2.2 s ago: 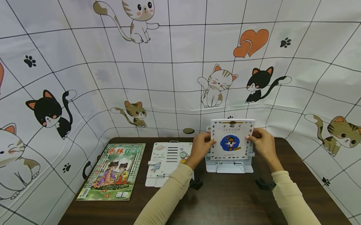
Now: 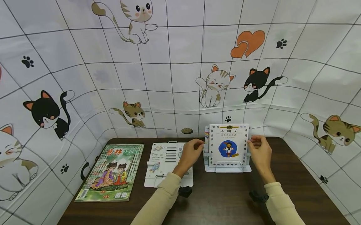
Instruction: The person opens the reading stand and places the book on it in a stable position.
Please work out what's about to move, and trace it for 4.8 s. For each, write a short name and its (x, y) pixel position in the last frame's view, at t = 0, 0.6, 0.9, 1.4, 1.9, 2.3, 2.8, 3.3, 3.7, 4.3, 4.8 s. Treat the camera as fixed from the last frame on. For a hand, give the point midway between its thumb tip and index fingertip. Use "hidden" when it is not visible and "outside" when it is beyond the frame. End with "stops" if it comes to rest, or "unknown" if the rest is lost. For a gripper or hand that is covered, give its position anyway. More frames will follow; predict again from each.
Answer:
left hand: (202, 144) (174, 156) (162, 166) (158, 179) (156, 183) (155, 184) (155, 184) (155, 184) (151, 167) (150, 155) (149, 155)
right hand: (246, 139) (206, 161) (189, 174) (180, 179) (178, 182) (180, 185) (179, 185) (179, 185) (186, 166) (187, 158) (186, 157)

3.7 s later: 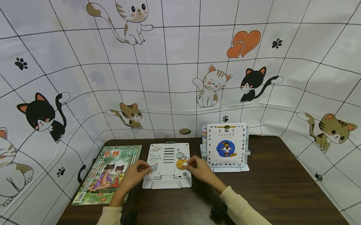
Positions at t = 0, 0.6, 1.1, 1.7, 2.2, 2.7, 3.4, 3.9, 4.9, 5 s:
white reading stand with space cartoons: (168, 163) (168, 163) (168, 162) (167, 159) (167, 157) (165, 157) (164, 158) (161, 161) (157, 163) (156, 163)
left hand: (149, 168) (148, 156) (147, 156) (145, 153) (145, 153) (144, 152) (143, 148) (143, 142) (155, 134) (155, 134)
right hand: (184, 166) (185, 159) (184, 158) (185, 155) (186, 152) (185, 152) (184, 156) (177, 166) (150, 176) (150, 176)

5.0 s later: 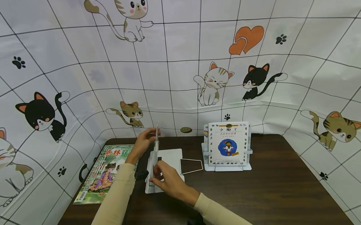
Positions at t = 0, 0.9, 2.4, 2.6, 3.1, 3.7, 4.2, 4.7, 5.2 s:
white reading stand with space cartoons: (157, 162) (156, 160) (158, 155) (159, 154) (162, 154) stops
left hand: (156, 133) (150, 160) (145, 155) (145, 153) (147, 153) (147, 155) stops
right hand: (150, 176) (150, 171) (194, 166) (195, 168) (195, 173) (188, 164) (183, 158) (178, 159) (177, 157)

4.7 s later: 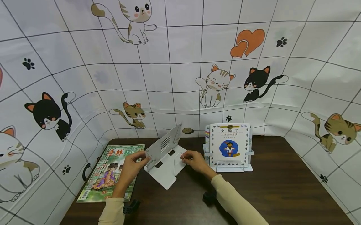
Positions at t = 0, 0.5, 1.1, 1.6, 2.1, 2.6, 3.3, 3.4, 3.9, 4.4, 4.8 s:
white reading stand with space cartoons: (165, 154) (165, 155) (166, 155) (166, 155) (168, 154) (169, 154) (170, 159) (170, 159) (171, 159) (171, 158) (173, 154)
left hand: (149, 155) (150, 157) (153, 160) (152, 162) (152, 164) (154, 166) (159, 141) (161, 138) (170, 135) (162, 138) (156, 141)
right hand: (180, 159) (178, 158) (178, 158) (177, 157) (155, 163) (157, 163) (172, 166) (173, 167) (171, 172) (179, 165) (190, 153)

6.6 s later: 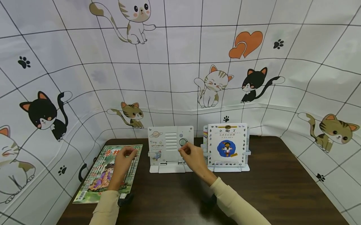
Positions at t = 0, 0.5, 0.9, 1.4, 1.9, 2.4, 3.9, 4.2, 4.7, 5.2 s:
green illustrated magazine: (110, 173) (110, 173) (110, 173) (119, 171) (121, 170) (120, 168) (136, 152) (145, 147) (157, 138) (166, 130)
left hand: (135, 149) (118, 156) (107, 161) (102, 163) (102, 160) (98, 159) (112, 144) (121, 140) (132, 134) (143, 130)
right hand: (178, 150) (152, 162) (141, 167) (138, 170) (140, 172) (140, 171) (160, 148) (169, 145) (180, 139) (189, 134)

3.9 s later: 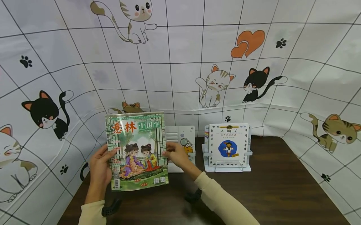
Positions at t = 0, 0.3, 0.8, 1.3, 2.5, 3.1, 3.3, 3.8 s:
green illustrated magazine: (137, 152) (146, 147) (157, 138) (167, 130) (171, 126) (169, 130) (171, 134) (171, 138)
left hand: (113, 144) (122, 139) (133, 134) (144, 130) (148, 124) (147, 126) (149, 128) (149, 132)
right hand: (161, 148) (169, 144) (181, 139) (190, 134) (192, 127) (190, 132) (191, 137) (190, 140)

